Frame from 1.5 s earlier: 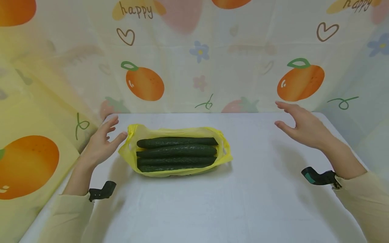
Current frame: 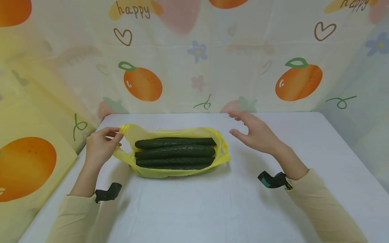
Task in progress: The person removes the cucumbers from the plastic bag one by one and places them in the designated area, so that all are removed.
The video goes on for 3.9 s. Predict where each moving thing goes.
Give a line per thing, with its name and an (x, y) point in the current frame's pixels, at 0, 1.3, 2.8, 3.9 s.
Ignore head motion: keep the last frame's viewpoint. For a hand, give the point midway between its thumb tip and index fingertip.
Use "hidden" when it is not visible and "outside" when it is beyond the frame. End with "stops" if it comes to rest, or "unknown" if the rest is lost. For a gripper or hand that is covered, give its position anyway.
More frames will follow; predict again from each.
right hand: (226, 123) (184, 143) (178, 151) (176, 145)

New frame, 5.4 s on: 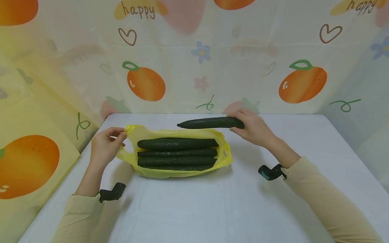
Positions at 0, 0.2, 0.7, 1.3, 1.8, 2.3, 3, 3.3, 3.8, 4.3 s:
slender dark green cucumber: (218, 122) (228, 121) (245, 120) (258, 122) (264, 127) (264, 130) stops
right hand: (226, 124) (234, 122) (250, 122) (262, 124) (268, 128) (268, 130) (267, 131) (267, 131) (268, 130) (265, 126)

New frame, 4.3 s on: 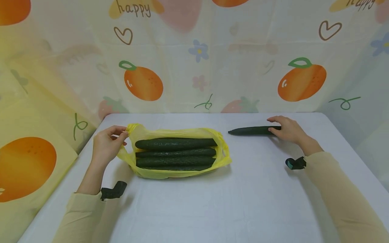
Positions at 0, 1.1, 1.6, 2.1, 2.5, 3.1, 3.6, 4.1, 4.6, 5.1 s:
right hand: (264, 125) (245, 118) (228, 120) (208, 123) (191, 125) (177, 132) (176, 139) (175, 142) stops

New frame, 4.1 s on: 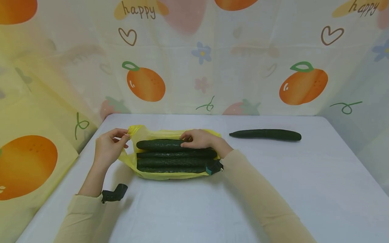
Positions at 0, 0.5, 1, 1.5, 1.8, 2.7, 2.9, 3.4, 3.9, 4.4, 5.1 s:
thick dark green cucumber: (177, 145) (177, 146) (177, 146) (177, 146) (176, 145) (169, 139) (166, 138) (161, 134) (172, 129) (194, 128) (228, 129)
right hand: (177, 143) (176, 146) (176, 146) (175, 146) (175, 145) (173, 140) (171, 140) (170, 137) (180, 132) (200, 130) (230, 131)

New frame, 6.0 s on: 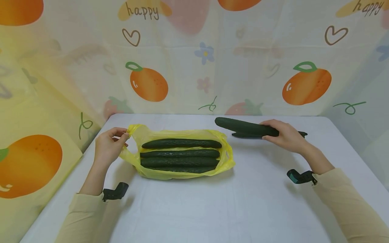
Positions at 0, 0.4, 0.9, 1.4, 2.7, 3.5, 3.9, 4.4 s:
thick dark green cucumber: (260, 130) (266, 134) (271, 138) (273, 141) (272, 141) stops
right hand: (257, 132) (263, 136) (268, 140) (269, 142) (271, 141) (270, 139) stops

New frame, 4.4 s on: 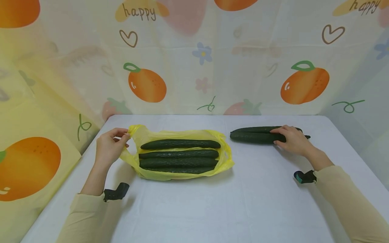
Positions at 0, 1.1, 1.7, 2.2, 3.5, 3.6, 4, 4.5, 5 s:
right hand: (269, 137) (258, 125) (238, 124) (214, 128) (173, 140) (173, 140) (174, 143) (174, 148) (174, 151)

